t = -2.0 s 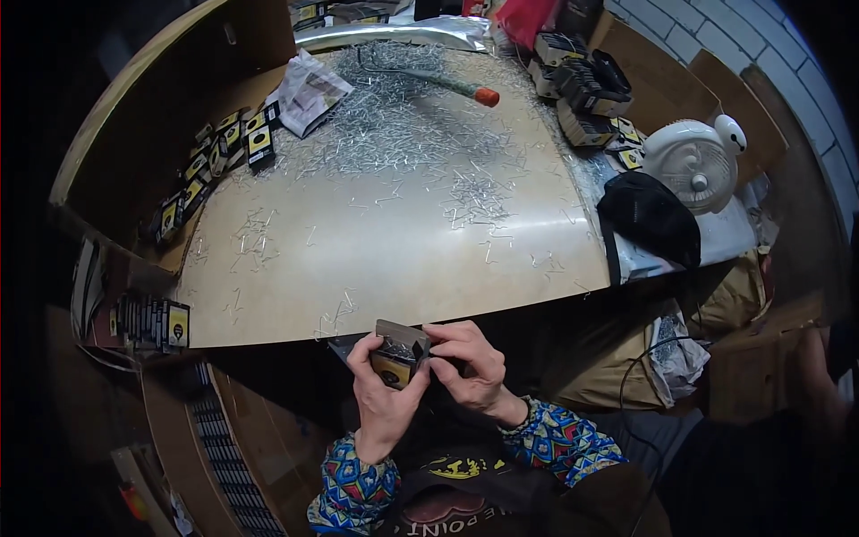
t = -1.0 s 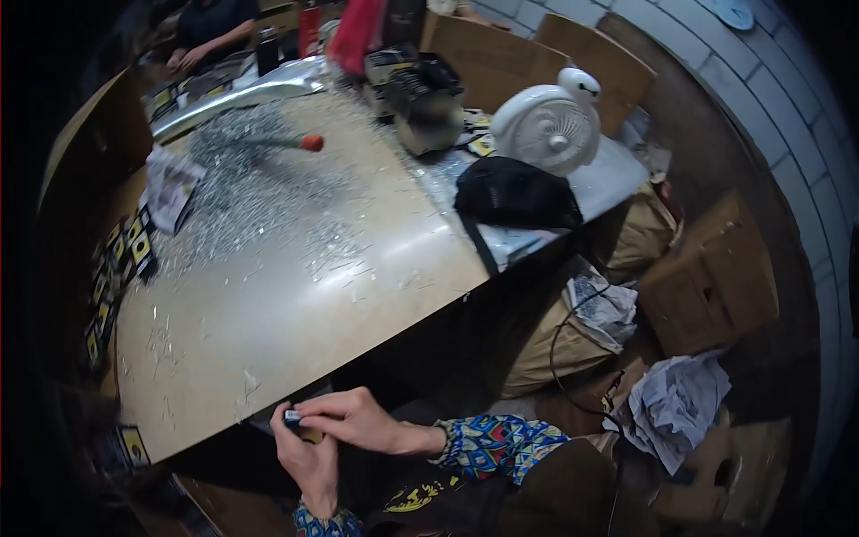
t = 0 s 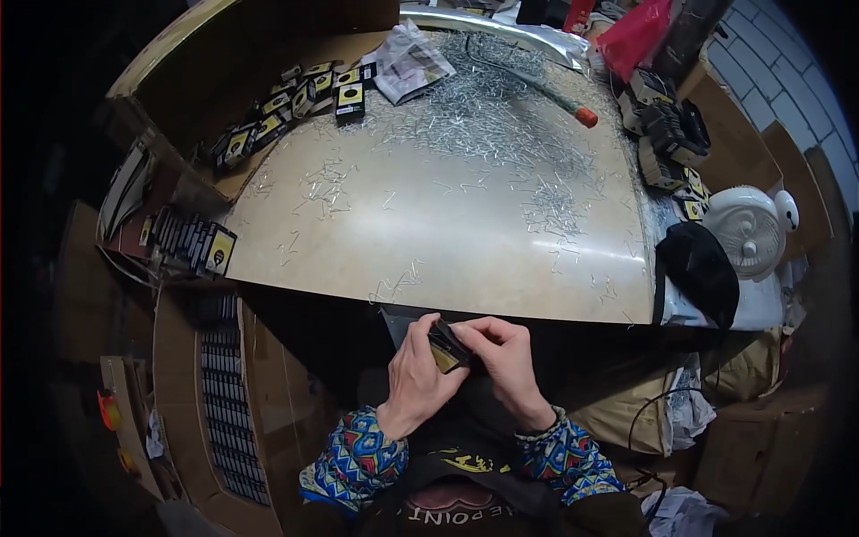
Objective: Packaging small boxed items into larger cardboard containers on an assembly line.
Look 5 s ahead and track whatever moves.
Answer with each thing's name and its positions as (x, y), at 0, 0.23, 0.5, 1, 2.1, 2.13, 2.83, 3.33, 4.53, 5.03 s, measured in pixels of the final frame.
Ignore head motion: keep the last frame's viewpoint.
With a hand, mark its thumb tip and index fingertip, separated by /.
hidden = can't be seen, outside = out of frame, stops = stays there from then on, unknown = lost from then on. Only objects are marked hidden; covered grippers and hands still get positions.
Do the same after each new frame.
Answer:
small black and yellow box: (447, 349) (453, 351) (448, 353) (450, 356) (440, 346) (439, 347) (427, 259) (208, 217) (235, 222) (235, 222)
small black and yellow box: hidden hidden hidden hidden hidden hidden hidden hidden (375, 384) (433, 404)
left hand: (461, 362)/(433, 315) (462, 365)/(438, 325) (460, 366)/(438, 328) (464, 368)/(448, 337) (460, 356)/(435, 318) (459, 355)/(434, 317) (415, 274)/(405, 244) (241, 218)/(230, 198) (369, 367)/(371, 360) (425, 390)/(423, 381)
right hand: (459, 328)/(453, 324) (463, 326)/(456, 326) (462, 337)/(457, 333) (462, 334)/(460, 329) (453, 352)/(451, 338) (451, 353)/(450, 338) (453, 264)/(444, 229) (517, 214)/(516, 190) (455, 249)/(458, 213) (444, 349)/(436, 314)

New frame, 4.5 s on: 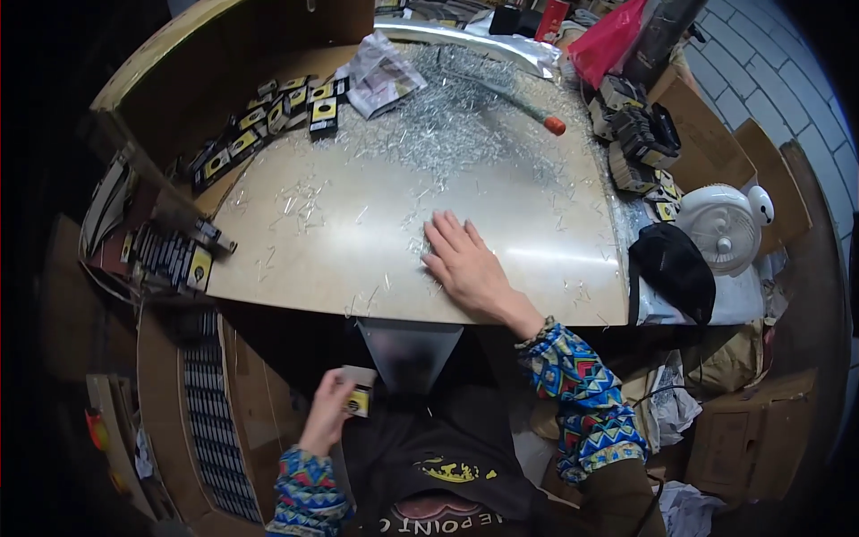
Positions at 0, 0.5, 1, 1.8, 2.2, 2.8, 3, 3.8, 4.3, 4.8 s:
small black and yellow box: (357, 396) (416, 414) (409, 409) (408, 386) (431, 337) (421, 334) (412, 333) (402, 341) (414, 347) (404, 345)
left hand: (350, 379)/(352, 373) (406, 400)/(404, 391) (425, 416)/(397, 391) (422, 398)/(394, 352) (431, 382)/(394, 333) (433, 358)/(398, 316) (438, 351)/(399, 312) (422, 354)/(395, 325) (430, 353)/(397, 321) (417, 345)/(391, 328)
right hand: (428, 261)/(431, 225) (421, 358)/(412, 324) (428, 419)/(413, 407) (413, 373)/(413, 356) (464, 314)/(463, 308) (433, 317)/(436, 286) (441, 339)/(434, 321) (416, 352)/(414, 330) (421, 339)/(418, 324) (411, 352)/(409, 339)

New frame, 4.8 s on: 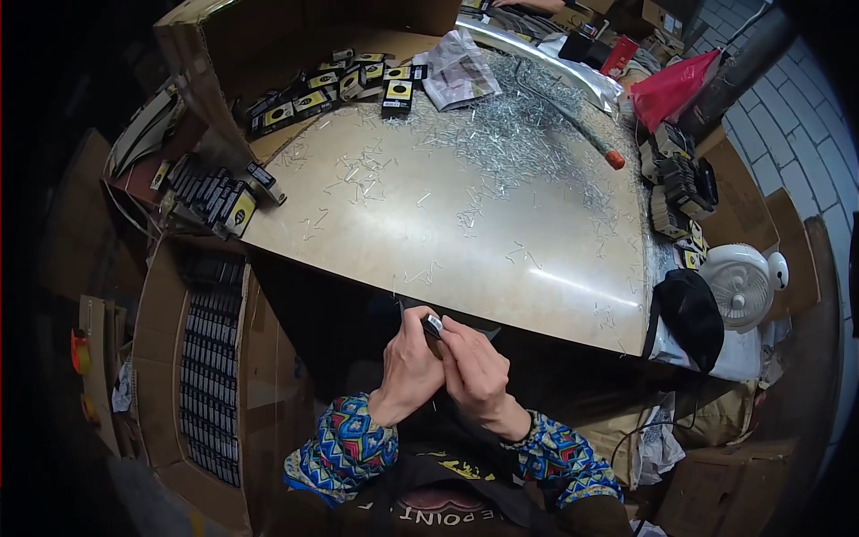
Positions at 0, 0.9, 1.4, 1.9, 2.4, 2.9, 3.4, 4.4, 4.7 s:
small black and yellow box: (266, 183) (273, 163) (266, 208) stops
small black and yellow box: (434, 334) (259, 206) (253, 202) stops
small black and yellow box: (397, 97) (397, 97) (397, 97) (399, 102) (434, 117) (375, 243) (415, 402) (418, 395) (414, 406)
left hand: (447, 337)/(426, 315) (277, 219)/(258, 197) (262, 188)/(229, 169) (391, 104)/(413, 96) (436, 126)/(428, 113) (373, 211)/(381, 209) (412, 390)/(413, 381) (439, 404)/(413, 383) (422, 425)/(407, 384)
right hand: (445, 341)/(448, 328) (282, 169)/(298, 167) (349, 174)/(353, 151) (484, 214)/(483, 191) (471, 250)/(469, 218) (495, 243)/(491, 222) (425, 312)/(444, 274) (436, 397)/(432, 386) (442, 391)/(437, 379)

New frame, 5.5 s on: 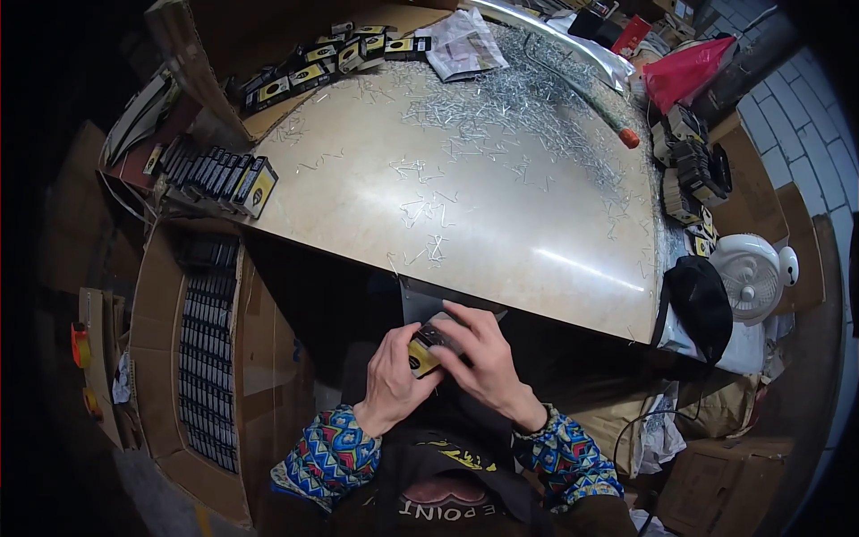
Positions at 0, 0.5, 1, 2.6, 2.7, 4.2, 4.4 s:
small black and yellow box: (425, 352) (424, 341) (425, 341) (271, 195) stops
small black and yellow box: (309, 75) (309, 75) (309, 75) (309, 75) (309, 75) (392, 378) (420, 387)
left hand: (437, 368)/(416, 324) (444, 359)/(412, 308) (446, 353)/(417, 309) (297, 138)/(298, 108) (298, 129)/(299, 103) (389, 362)/(393, 353) (419, 370)/(420, 359)
right hand: (441, 343)/(439, 324) (440, 354)/(444, 320) (438, 346)/(434, 328) (422, 198)/(435, 158) (426, 181)/(436, 147) (455, 207)/(461, 169) (417, 257)/(418, 224)

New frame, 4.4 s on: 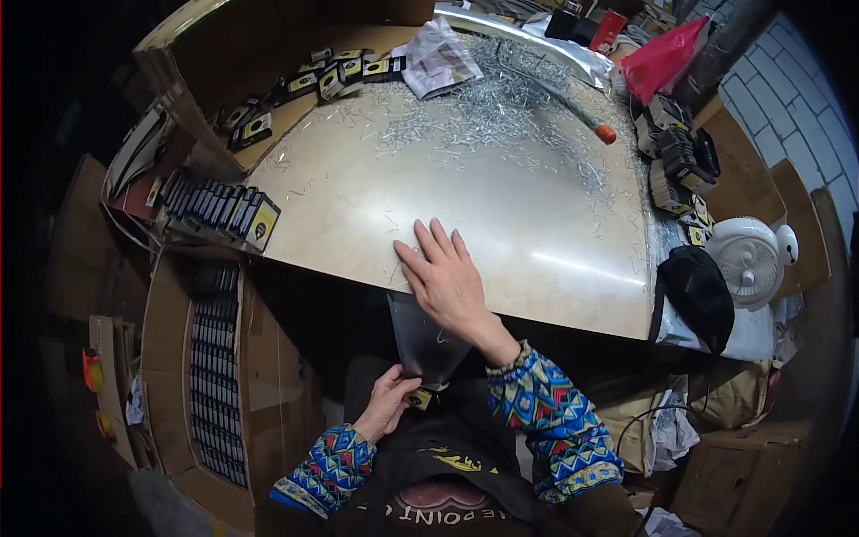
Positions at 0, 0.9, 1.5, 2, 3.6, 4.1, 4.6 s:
small black and yellow box: (419, 397) (404, 388) (411, 375) (413, 367) (325, 226) hidden hidden
left hand: (417, 380)/(418, 370) (421, 401)/(399, 368) (432, 384)/(403, 353) (429, 373)/(406, 347) (333, 238)/(317, 208) (311, 117)/(296, 107) (327, 76)/(303, 70)
right hand: (403, 271)/(401, 239) (421, 403)/(409, 380) (423, 380)/(419, 364) (423, 367)/(421, 350) (454, 176)/(458, 155) (487, 196)/(487, 172) (467, 207)/(473, 182)

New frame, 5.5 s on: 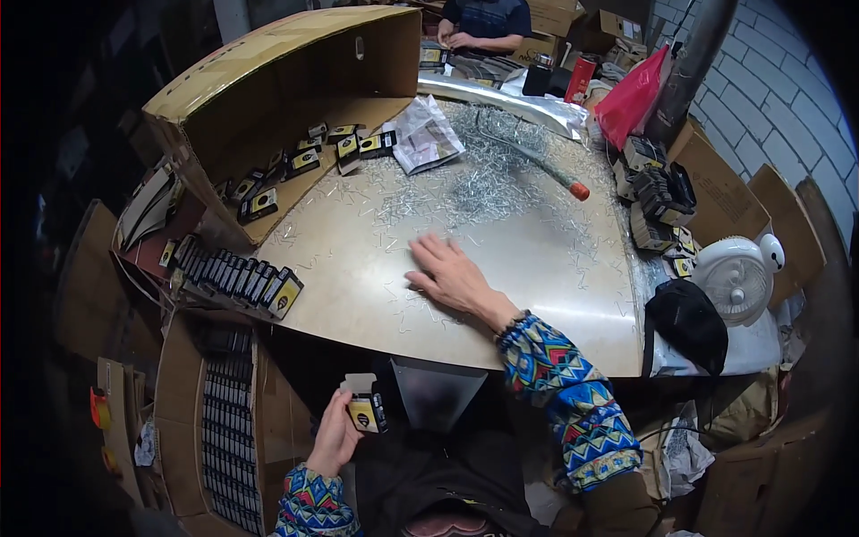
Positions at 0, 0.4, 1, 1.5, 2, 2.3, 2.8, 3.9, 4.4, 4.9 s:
small black and yellow box: (365, 408) (403, 442) (428, 453) (415, 445) (412, 425) (420, 417) (416, 401) (414, 398) (286, 235) hidden
left hand: (345, 390)/(357, 381) (400, 428)/(403, 419) (423, 439)/(424, 428) (432, 459)/(409, 428) (430, 440)/(397, 396) (434, 431)/(404, 385) (436, 417)/(403, 377) (433, 407)/(409, 380) (301, 229)/(292, 216) (278, 216)/(274, 191)
right hand: (411, 274)/(413, 242) (414, 284)/(411, 253) (437, 395)/(418, 370) (433, 460)/(412, 442) (429, 430)/(436, 421) (431, 416)/(433, 410) (448, 389)/(443, 377) (427, 400)/(421, 389) (406, 225)/(410, 217) (362, 256)/(363, 230)

